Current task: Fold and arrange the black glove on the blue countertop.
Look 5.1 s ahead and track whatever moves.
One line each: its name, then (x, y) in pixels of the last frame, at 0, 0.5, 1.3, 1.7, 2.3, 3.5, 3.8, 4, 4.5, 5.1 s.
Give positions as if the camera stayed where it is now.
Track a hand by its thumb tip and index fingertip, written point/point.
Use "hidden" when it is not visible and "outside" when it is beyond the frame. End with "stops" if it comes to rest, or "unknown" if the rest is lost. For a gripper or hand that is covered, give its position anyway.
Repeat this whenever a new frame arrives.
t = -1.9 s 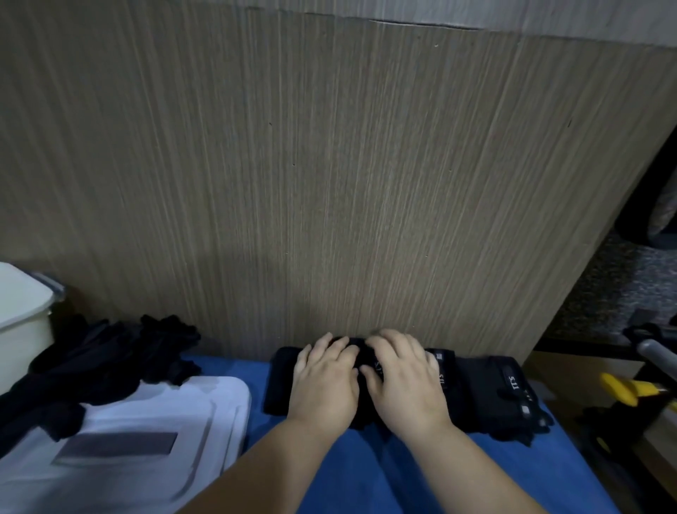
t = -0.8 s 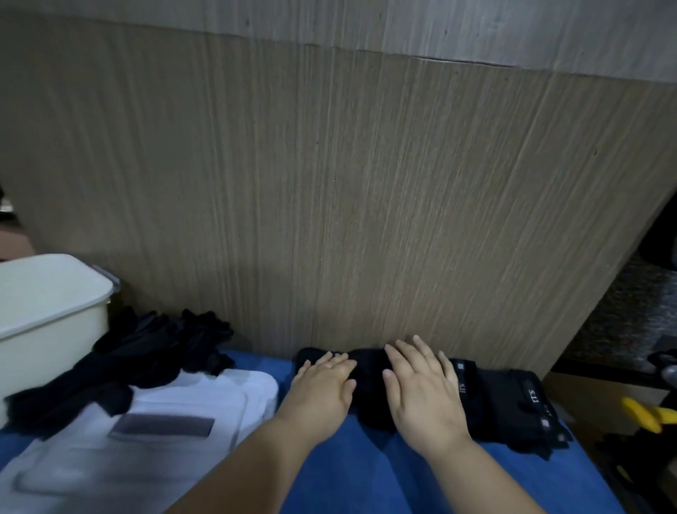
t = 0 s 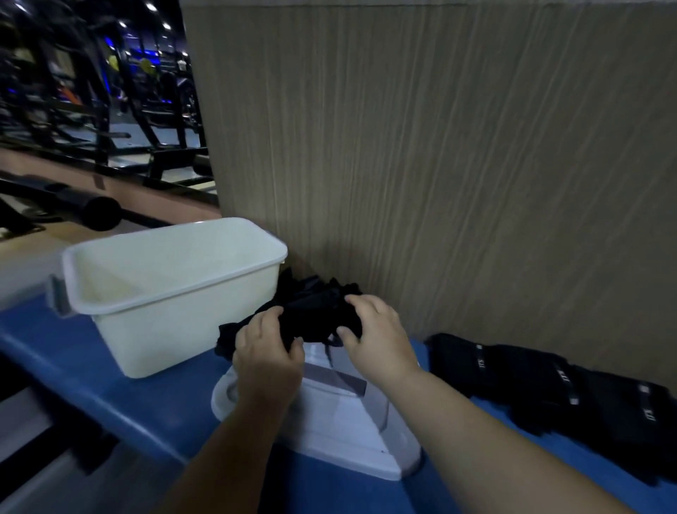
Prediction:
black fingerless glove: (315, 321) (311, 327) (503, 465) outside outside outside (574, 511) (572, 511) (586, 508) outside
left hand: (297, 342)/(280, 312) (305, 338)/(295, 312) (503, 448)/(490, 399) (541, 510)/(538, 504) (565, 494)/(564, 508) (558, 497)/(561, 484) outside/(546, 482) (547, 503)/(533, 496) (550, 506)/outside (555, 486)/(551, 493)
right hand: (340, 320)/(346, 290) (323, 312)/(324, 307) (554, 465)/(539, 445) outside outside/(655, 470) outside outside outside outside outside

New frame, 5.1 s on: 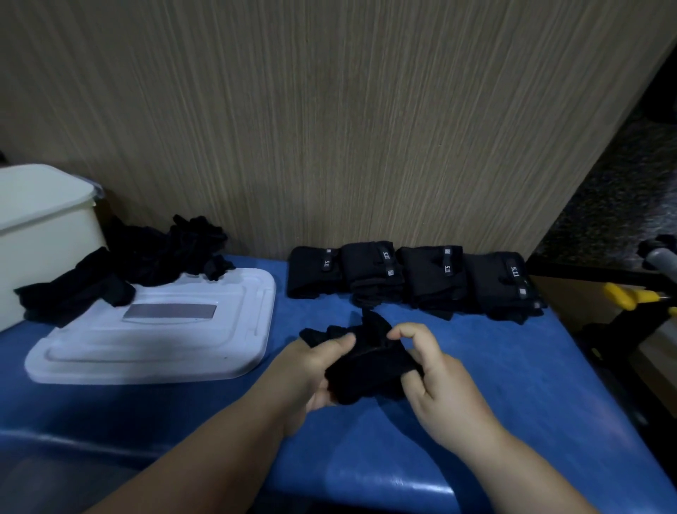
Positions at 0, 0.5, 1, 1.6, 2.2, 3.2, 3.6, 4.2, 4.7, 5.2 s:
black fingerless glove: (367, 362) (366, 353) (380, 370) (368, 377) (371, 387) (375, 387) (374, 384) (397, 383) (477, 380) (468, 374)
left hand: (354, 336)/(360, 344) (364, 357)/(349, 310) (353, 335)/(345, 310) (341, 329)/(332, 313) (341, 336)/(320, 323) (370, 385)/(388, 358) (368, 384)/(370, 342) (404, 397)/(401, 346) (481, 376)/(483, 339) (485, 376)/(474, 334)
right hand: (407, 371)/(389, 341) (388, 342)/(408, 318) (414, 333)/(415, 301) (376, 376)/(410, 292) (377, 379)/(376, 332) (388, 404)/(380, 340) (376, 397)/(379, 347) (422, 364)/(426, 325) (521, 359)/(530, 317) (493, 370)/(503, 337)

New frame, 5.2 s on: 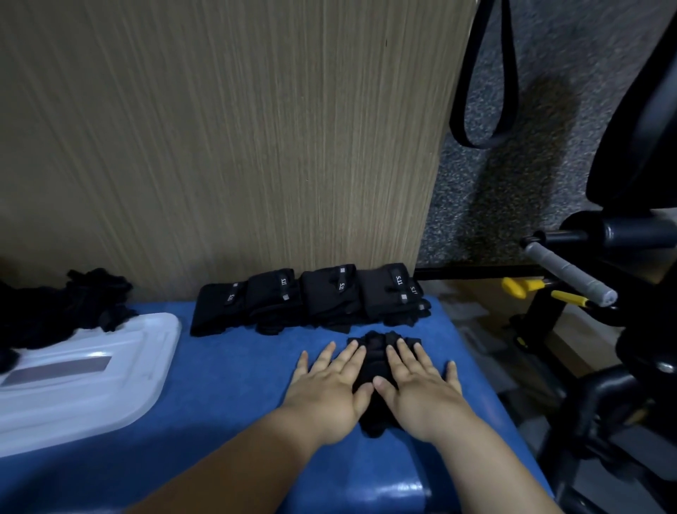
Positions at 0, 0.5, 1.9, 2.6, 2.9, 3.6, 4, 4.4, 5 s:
black fingerless glove: (377, 382) (371, 384) hidden (405, 367) stops
black fingerless glove: outside outside outside (77, 409) (175, 409) (243, 391) (258, 386) (258, 377) (248, 395)
left hand: (370, 380)/(363, 343) (290, 366)/(284, 337) outside (118, 361)/(108, 374) (211, 374)/(210, 371) (242, 346)/(227, 336) (233, 348)/(238, 344) (235, 349)/(243, 360) (241, 383)/(258, 357)
right hand: (378, 372)/(391, 341) (357, 355)/(349, 341) outside/(7, 361) (167, 379)/(136, 377) (243, 376)/(239, 351) (283, 374)/(278, 354) (298, 357)/(294, 361) (307, 343)/(297, 359) (284, 356)/(285, 353)

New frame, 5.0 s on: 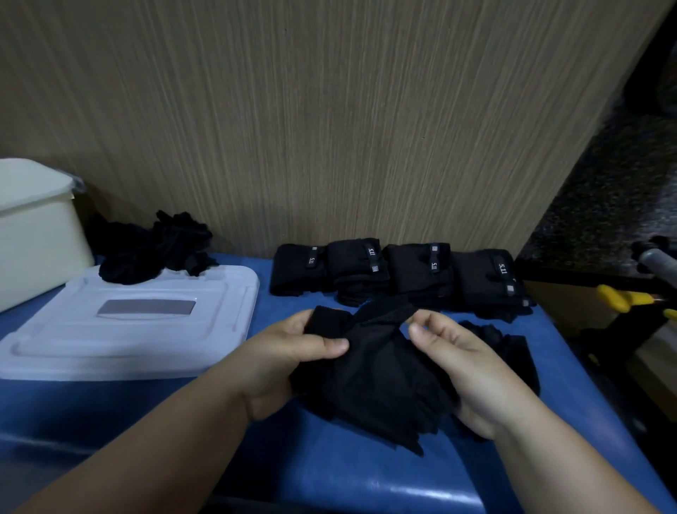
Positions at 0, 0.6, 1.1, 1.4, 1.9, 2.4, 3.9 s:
black fingerless glove: (510, 360) (510, 360) (510, 360) (510, 360) (510, 360) (493, 380) (413, 367)
black fingerless glove: (376, 371) (379, 365) (367, 371) (357, 376) (377, 371) (403, 369) (394, 387)
left hand: (347, 353)/(356, 327) (354, 345)/(335, 345) (356, 374)/(335, 379) (332, 361)/(316, 354) (356, 379)/(375, 360) (385, 386)/(403, 355) (386, 353)/(381, 322)
right hand: (399, 332)/(393, 329) (409, 336)/(411, 303) (386, 353)/(386, 331) (355, 385)/(350, 345) (397, 377)/(394, 330) (501, 369)/(536, 386) (428, 343)/(429, 327)

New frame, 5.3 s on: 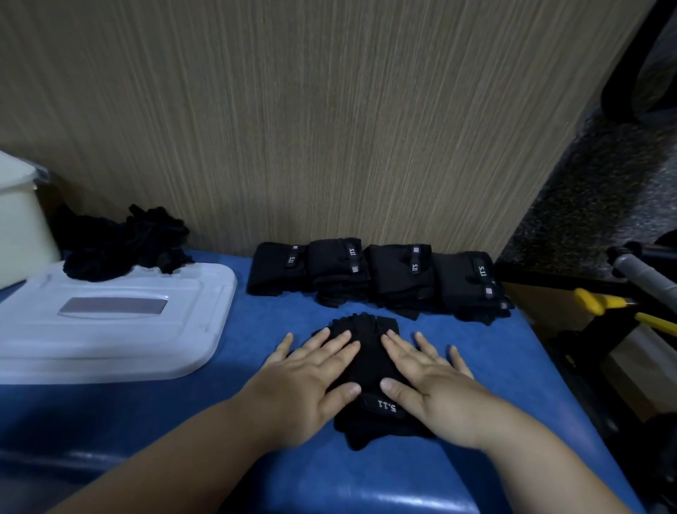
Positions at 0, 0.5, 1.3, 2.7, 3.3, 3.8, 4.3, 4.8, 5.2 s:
black fingerless glove: (372, 373) (376, 373) (372, 348) (348, 363) (335, 361) (322, 321) (285, 236) (284, 251) (287, 252)
black fingerless glove: (365, 390) (367, 391) (370, 355) (349, 371) (335, 371) (324, 332) (286, 248) (284, 262) (288, 261)
left hand: (356, 387)/(362, 332) (337, 402)/(373, 353) (350, 359)/(354, 347) (340, 387)/(341, 318) (318, 336)/(297, 352) (311, 311)/(286, 301) (263, 216)/(255, 219) (268, 238)/(257, 223) (295, 246)/(301, 228)
right hand: (383, 378)/(379, 332) (433, 382)/(396, 364) (409, 430)/(384, 357) (361, 352)/(354, 315) (343, 367)/(364, 338) (322, 343)/(342, 314) (284, 238)/(303, 213) (281, 241)/(301, 233) (298, 247)/(315, 234)

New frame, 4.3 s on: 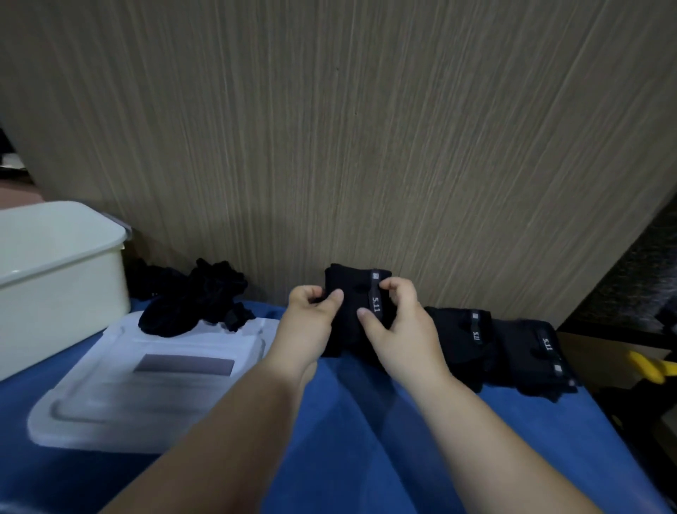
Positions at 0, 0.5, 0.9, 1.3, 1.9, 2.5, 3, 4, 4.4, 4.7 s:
black fingerless glove: (355, 305) (343, 311) (346, 312) (338, 315) stops
black fingerless glove: (352, 314) (341, 320) (345, 320) (337, 323) stops
crumpled black glove: hidden hidden hidden hidden hidden (215, 297) (208, 304) (346, 397) (399, 424) (405, 437)
left hand: (337, 286)/(325, 286) (329, 298)/(319, 282) (356, 308)/(359, 287) (357, 324)/(360, 297) (360, 321)/(365, 296) (220, 327)/(215, 305) (194, 331)/(187, 307) (338, 378)/(342, 365) (391, 431)/(403, 392) (386, 443)/(401, 407)
right hand: (358, 310)/(377, 285) (348, 307)/(361, 294) (369, 317)/(374, 295) (376, 318)/(381, 297) (372, 318)/(373, 298) (290, 336)/(287, 321) (208, 322)/(236, 289) (342, 418)/(339, 392) (410, 438)/(407, 423) (417, 460)/(419, 450)

